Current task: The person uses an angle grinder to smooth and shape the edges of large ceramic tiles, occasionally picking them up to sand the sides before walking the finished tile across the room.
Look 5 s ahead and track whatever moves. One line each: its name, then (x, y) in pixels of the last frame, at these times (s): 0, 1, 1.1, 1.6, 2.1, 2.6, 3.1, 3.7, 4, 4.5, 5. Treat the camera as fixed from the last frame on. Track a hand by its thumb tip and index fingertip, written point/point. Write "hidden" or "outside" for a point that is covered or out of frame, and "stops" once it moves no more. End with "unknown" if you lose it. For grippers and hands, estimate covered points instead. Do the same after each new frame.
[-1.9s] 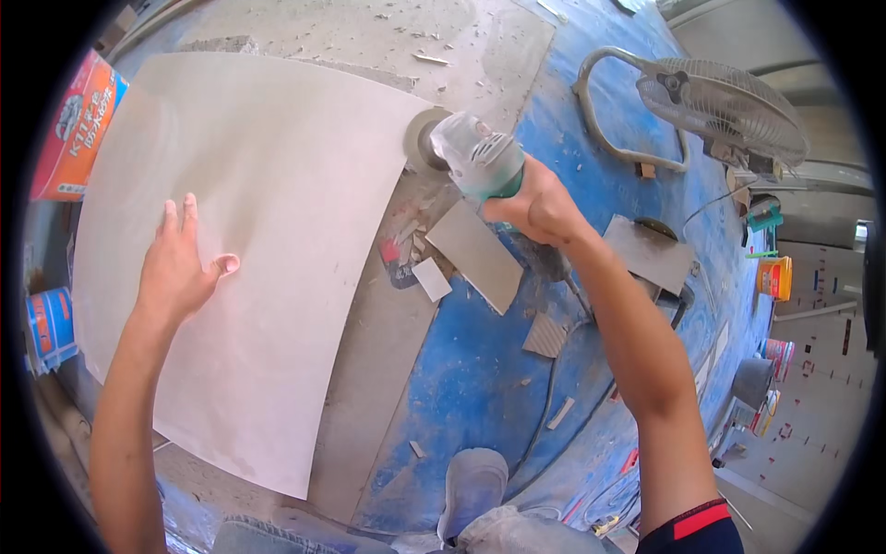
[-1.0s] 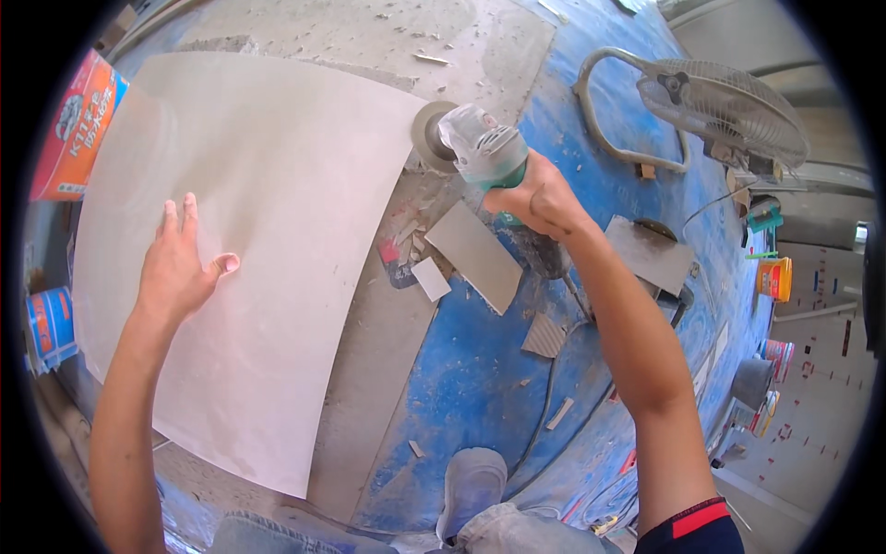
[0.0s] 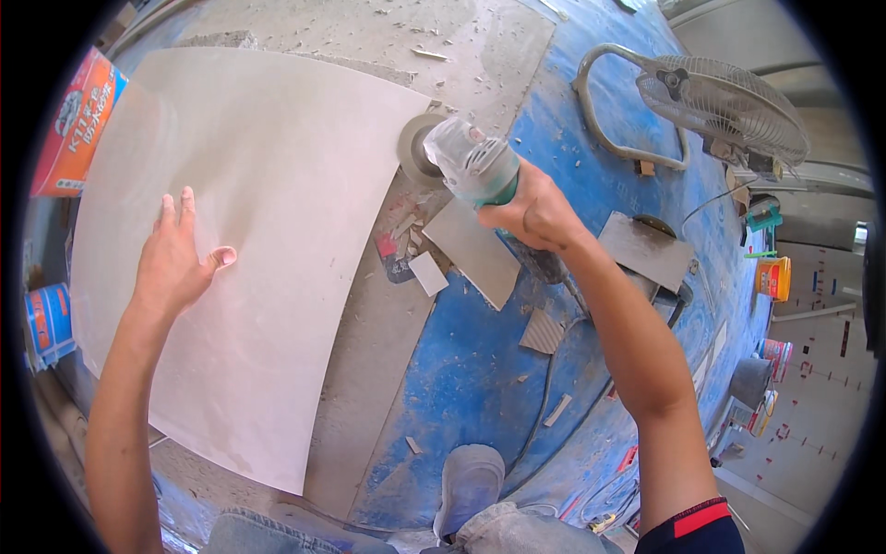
green angle grinder: (479, 172) (476, 173) (482, 165) (474, 171) (456, 208) (438, 256) (434, 260) (426, 295) (430, 281) (416, 326) (413, 345)
right hand: (484, 208)/(485, 162) (486, 216)/(492, 173) (487, 206)/(491, 162) (484, 210)/(485, 164) (475, 251)/(478, 204) (465, 295)/(470, 246) (462, 302)/(467, 253) (458, 327)/(460, 278) (461, 318)/(462, 265) (455, 348)/(445, 301) (449, 361)/(437, 319)

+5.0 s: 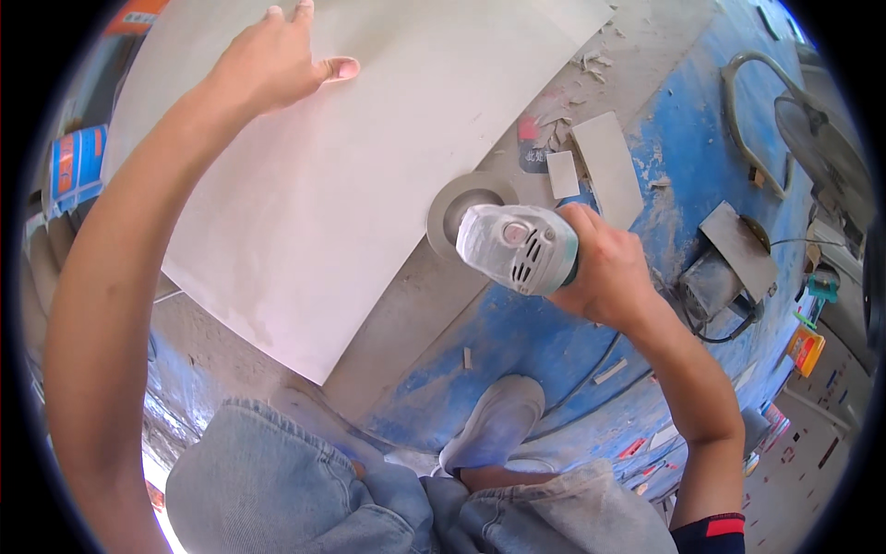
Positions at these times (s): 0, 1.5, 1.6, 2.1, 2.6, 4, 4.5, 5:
green angle grinder: (519, 247) (508, 265) (508, 270) (510, 273) (480, 310) (677, 384) (677, 448) (619, 410)
left hand: (340, 68)/outside (352, 56)/(292, 3) (352, 58)/(291, 7) (357, 55)/(295, 3) (362, 50)/(300, 17) (543, 471)/(551, 462) (586, 510)/(603, 468) (218, 181)/(225, 166)
right hand: (550, 277)/(558, 227) (541, 292)/(540, 247) (540, 295)/(540, 250) (537, 301)/(537, 254) (522, 325)/(509, 289) (706, 397)/(680, 363) (662, 462)/(669, 443) (612, 412)/(609, 411)

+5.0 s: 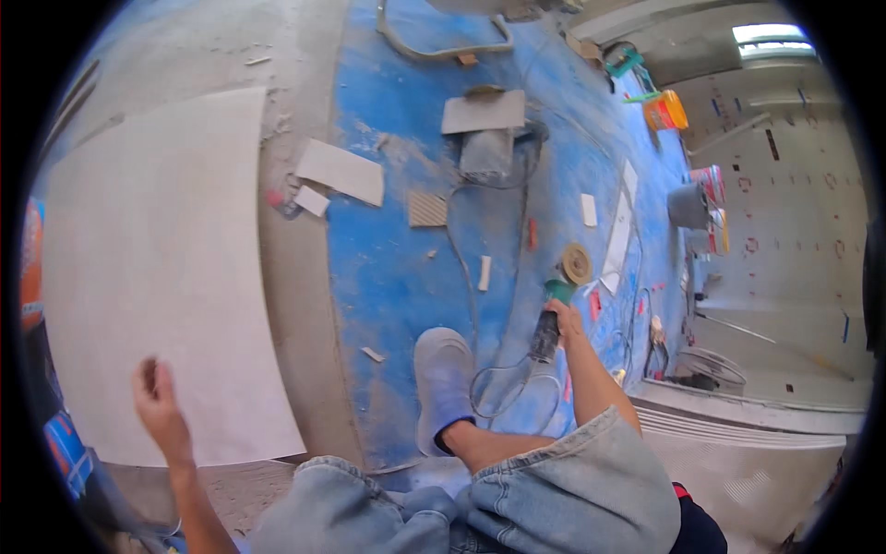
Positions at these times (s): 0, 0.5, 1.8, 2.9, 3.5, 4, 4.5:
green angle grinder: (559, 298) (562, 299) (549, 314) hidden hidden hidden hidden
handheld circular tile saw: (487, 138) (487, 138) (459, 148) (339, 50) (330, 50) stops
large white ceramic tile: (159, 277) (158, 289) hidden (168, 171) stops
left hand: (158, 365)/(156, 357) (225, 448)/(233, 439) unknown
right hand: (550, 303)/(548, 305) (555, 305)/(569, 297) (515, 119)/(501, 128) (346, 40)/(343, 37) (336, 37)/(331, 33) stops

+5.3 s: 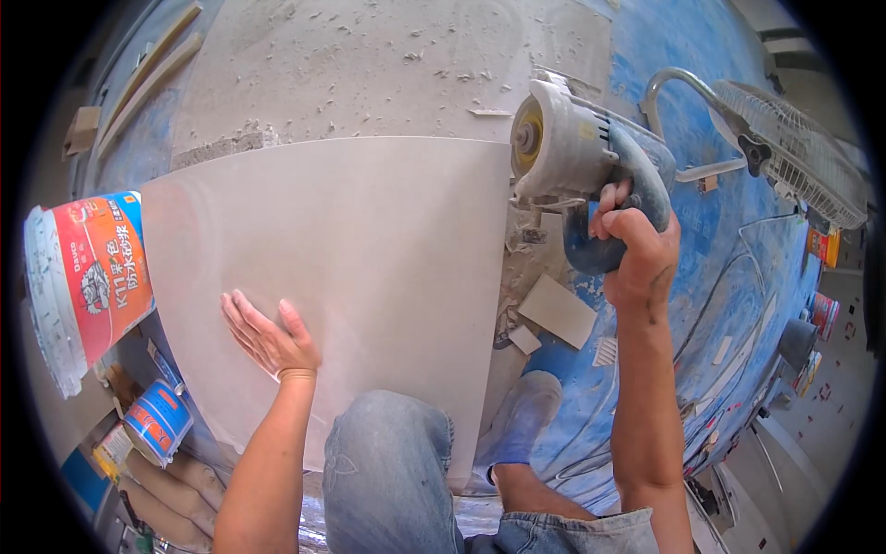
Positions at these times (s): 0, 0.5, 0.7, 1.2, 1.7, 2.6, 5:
handheld circular tile saw: (583, 157) (584, 162) (583, 165) (582, 165) (581, 174) (582, 172) (575, 219)
right hand: (621, 214)/(609, 191) (625, 216)/(608, 188) (624, 221)/(610, 198) (619, 221)/(616, 206) (622, 228)/(616, 209) (625, 227)/(614, 202) (622, 263)/(615, 248)

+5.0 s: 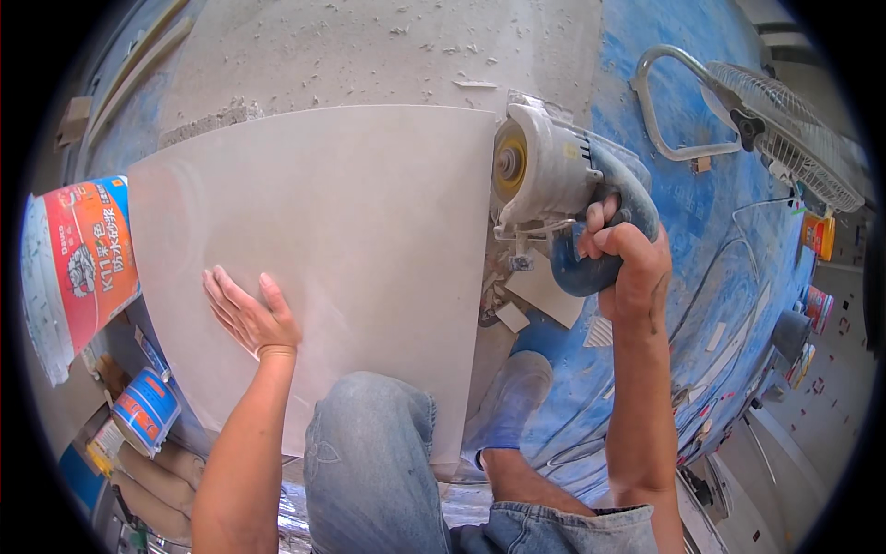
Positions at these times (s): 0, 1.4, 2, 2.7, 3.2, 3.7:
handheld circular tile saw: (562, 184) (563, 205) (564, 216) (560, 230) (558, 240) (556, 250)
right hand: (613, 229)/(605, 215) (608, 255)/(603, 235) (612, 264)/(601, 243) (609, 277)/(600, 259) (606, 283)/(600, 267) (606, 289)/(604, 279)

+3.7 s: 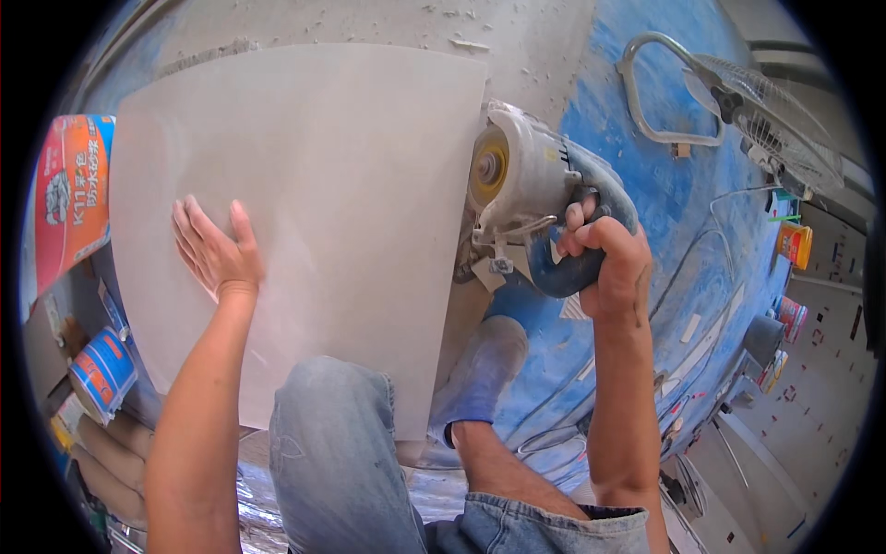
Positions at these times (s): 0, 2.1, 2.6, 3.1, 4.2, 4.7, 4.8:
handheld circular tile saw: (541, 186) (534, 215) (530, 223) (529, 232) (524, 252) (522, 259) (522, 262)
right hand: (593, 226)/(590, 217) (583, 255)/(580, 239) (581, 263)/(582, 252) (581, 270)/(582, 259) (575, 293)/(574, 277) (571, 303)/(572, 284) (570, 306)/(570, 283)

